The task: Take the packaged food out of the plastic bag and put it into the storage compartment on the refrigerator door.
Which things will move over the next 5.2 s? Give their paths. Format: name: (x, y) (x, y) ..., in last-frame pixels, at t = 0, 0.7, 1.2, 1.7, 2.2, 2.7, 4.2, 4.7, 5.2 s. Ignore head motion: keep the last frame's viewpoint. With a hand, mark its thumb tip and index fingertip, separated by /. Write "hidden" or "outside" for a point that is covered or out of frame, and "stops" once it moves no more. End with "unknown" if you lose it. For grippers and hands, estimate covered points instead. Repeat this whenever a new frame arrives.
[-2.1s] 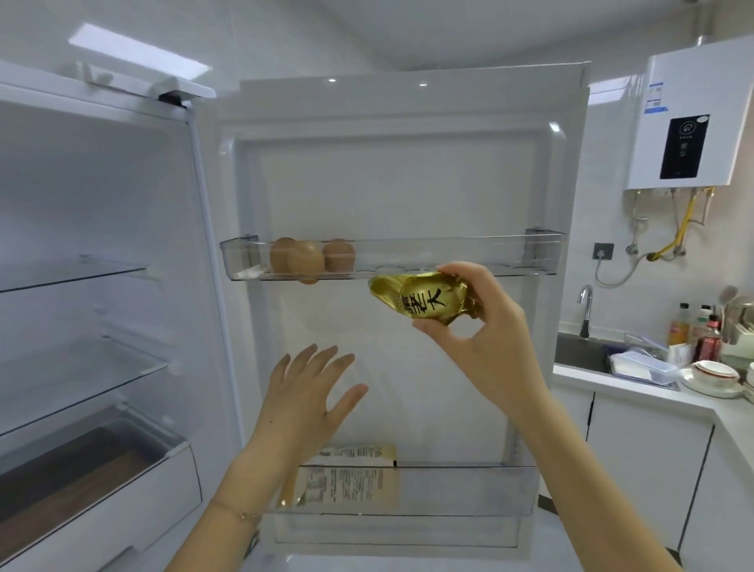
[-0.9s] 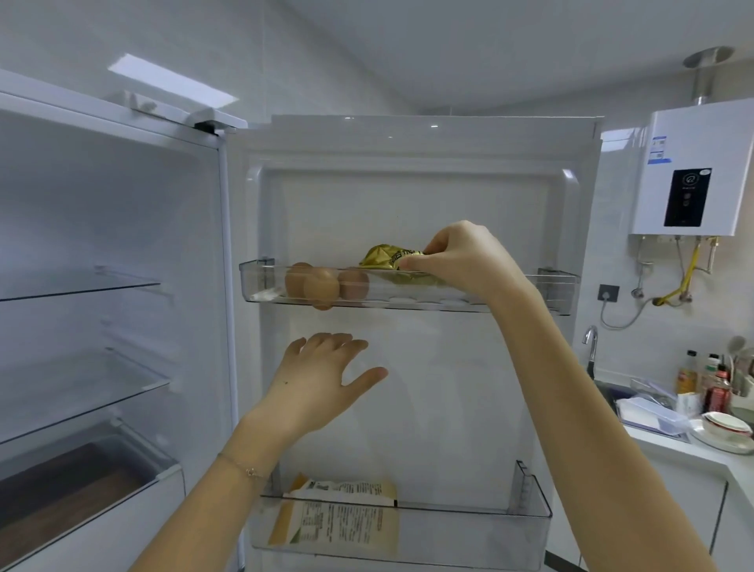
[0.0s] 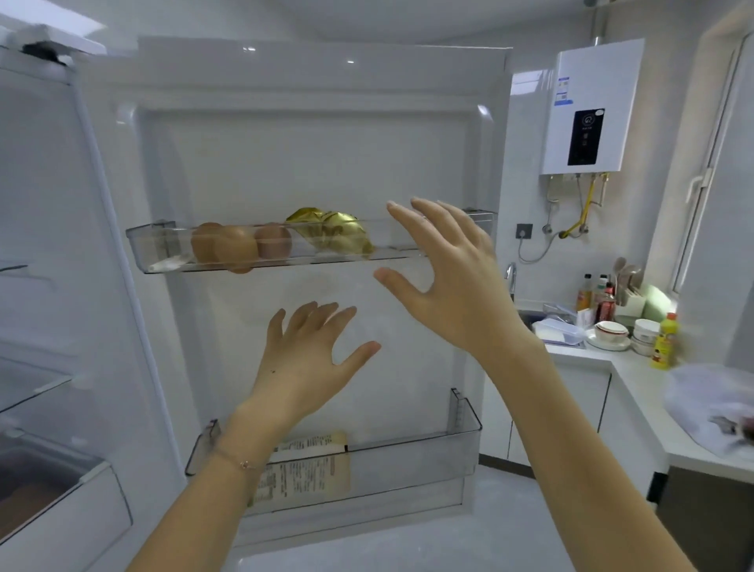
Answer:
left hand: (373, 344)/(355, 299) (619, 399)/(580, 352) outside outside outside outside outside outside outside
right hand: (379, 266)/(393, 206) (649, 412)/(661, 354) outside outside outside outside outside outside outside

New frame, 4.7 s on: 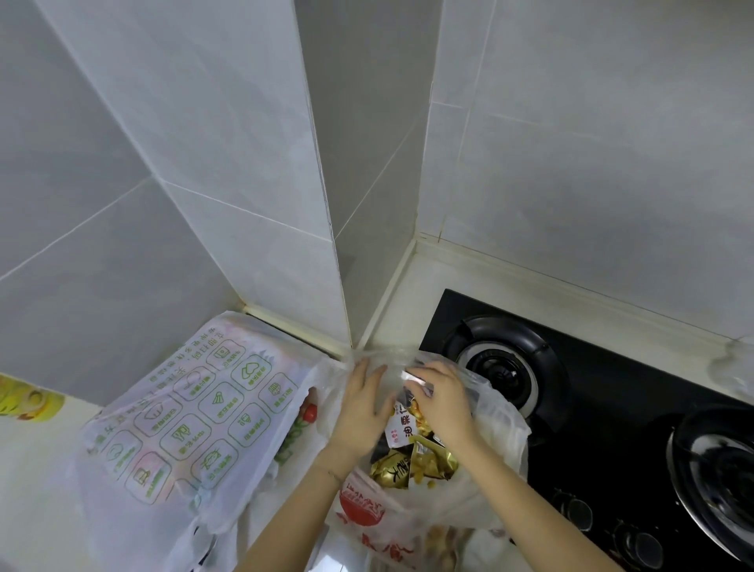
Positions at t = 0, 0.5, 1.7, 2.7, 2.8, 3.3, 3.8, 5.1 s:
small blue and gold butter pack: hidden (388, 395) (373, 396) outside outside hidden hidden hidden
white and yellow chestnut pouch: (408, 422) (407, 428) (430, 396) outside outside hidden hidden hidden
left hand: (392, 389)/(385, 363) (391, 399)/(389, 392) (370, 398)/(369, 386) outside outside unknown
right hand: (410, 380)/(404, 369) (398, 413)/(393, 393) (421, 395)/(427, 380) outside outside unknown

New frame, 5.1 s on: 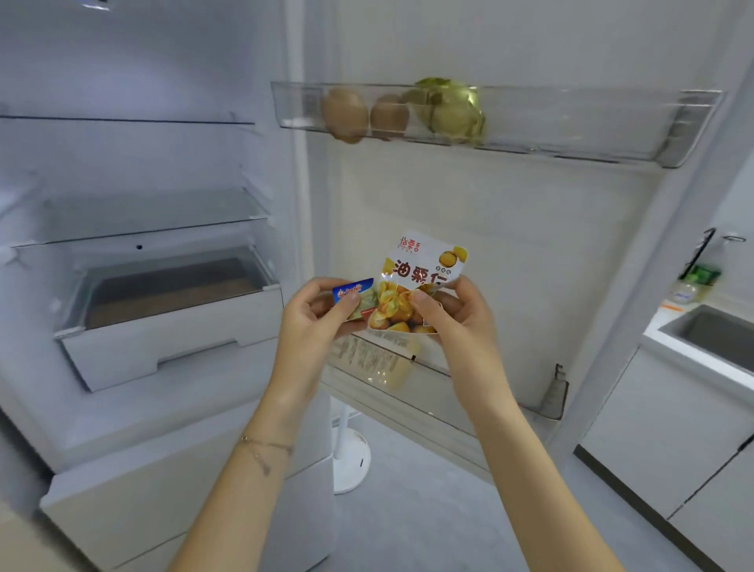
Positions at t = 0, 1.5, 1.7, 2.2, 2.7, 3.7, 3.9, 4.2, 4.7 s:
small blue and gold butter pack: (356, 298) (346, 355) (346, 355) (346, 355) hidden hidden hidden hidden hidden
white and yellow chestnut pouch: (415, 284) (393, 369) (393, 369) (393, 369) hidden hidden hidden hidden hidden
left hand: (356, 293)/(354, 286) (381, 307)/(386, 298) (410, 319)/(422, 290) (618, 554)/(681, 481) unknown
right hand: (414, 292)/(419, 274) (424, 319)/(431, 316) (437, 329)/(463, 312) outside unknown

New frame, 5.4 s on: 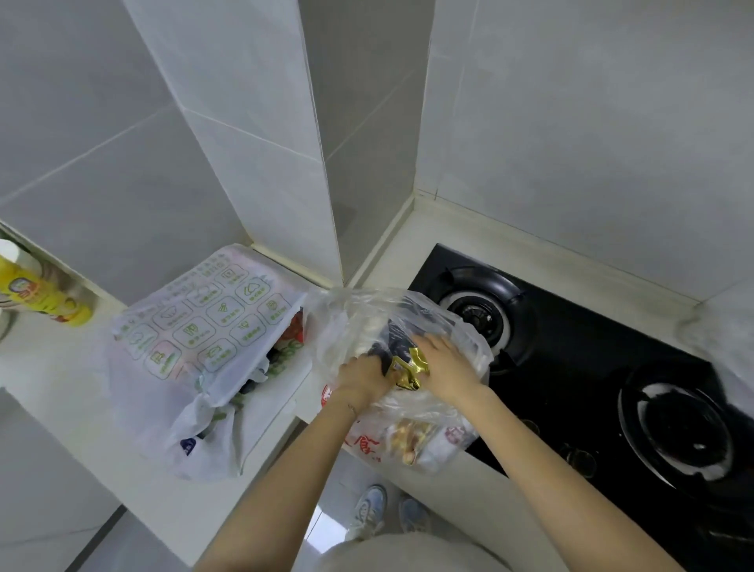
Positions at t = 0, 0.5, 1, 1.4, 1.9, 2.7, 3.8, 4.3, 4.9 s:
yellow and white snack pouch with barcode: hidden (392, 350) (393, 334) (384, 355) (363, 345) (358, 331) (368, 338) (370, 371) outside
gold foil egg packet: (415, 363) (415, 363) (415, 363) (415, 363) (422, 365) (417, 333) (418, 332) (437, 360) outside
left hand: (399, 368)/(380, 374) (382, 353)/(378, 353) (389, 332)/(385, 330) (393, 354)/(393, 348) (367, 337)/(361, 338) (357, 323)/(353, 325) (369, 326)/(372, 326) (376, 359)/(368, 359) outside
right hand: (418, 371)/(413, 329) (421, 368)/(419, 327) (399, 339)/(405, 322) (394, 346)/(392, 340) (427, 363)/(416, 337) (419, 323)/(422, 326) (401, 334)/(411, 324) (436, 360)/(434, 353) outside/(368, 558)

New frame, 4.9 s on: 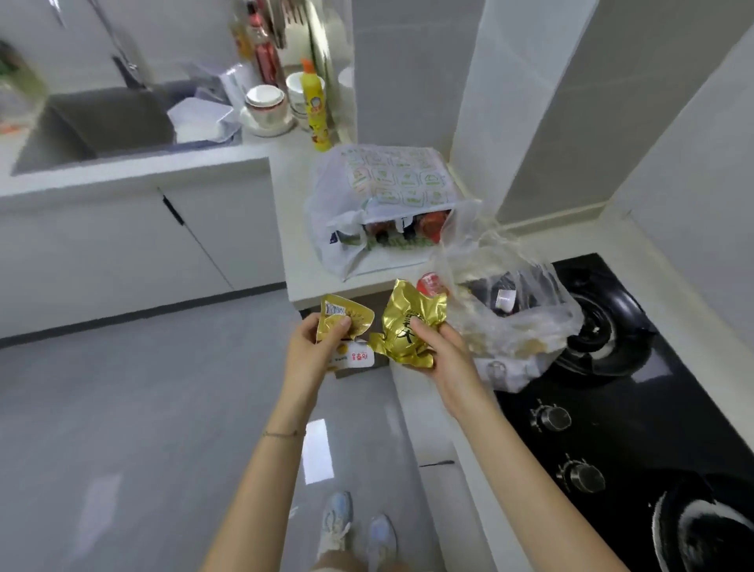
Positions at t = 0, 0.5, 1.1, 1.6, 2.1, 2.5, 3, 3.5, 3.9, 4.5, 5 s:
yellow and white snack pouch with barcode: (346, 331) (84, 489) outside hidden hidden hidden hidden hidden hidden hidden hidden
gold foil egg packet: (410, 326) (126, 453) outside hidden hidden hidden hidden hidden hidden hidden hidden
left hand: (349, 318)/(349, 320) (26, 508)/(39, 501) unknown
right hand: (409, 322)/(406, 318) (108, 465)/(125, 442) outside unknown

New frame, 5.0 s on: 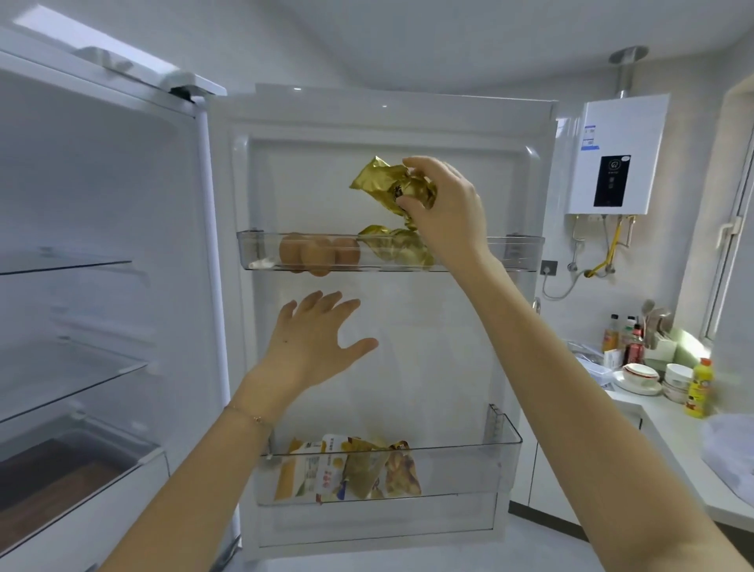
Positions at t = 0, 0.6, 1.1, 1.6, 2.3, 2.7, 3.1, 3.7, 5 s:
gold foil egg packet: (395, 189) (407, 235) (430, 235) (430, 235) hidden hidden hidden hidden hidden
left hand: (374, 333)/(358, 291) (392, 340)/(372, 292) (393, 359)/(377, 307) (447, 382)/(427, 328) (728, 407)/(693, 359) outside outside outside outside
right hand: (401, 196)/(406, 164) (417, 210)/(416, 218) (407, 298)/(418, 249) (458, 371)/(466, 323) outside outside outside outside outside

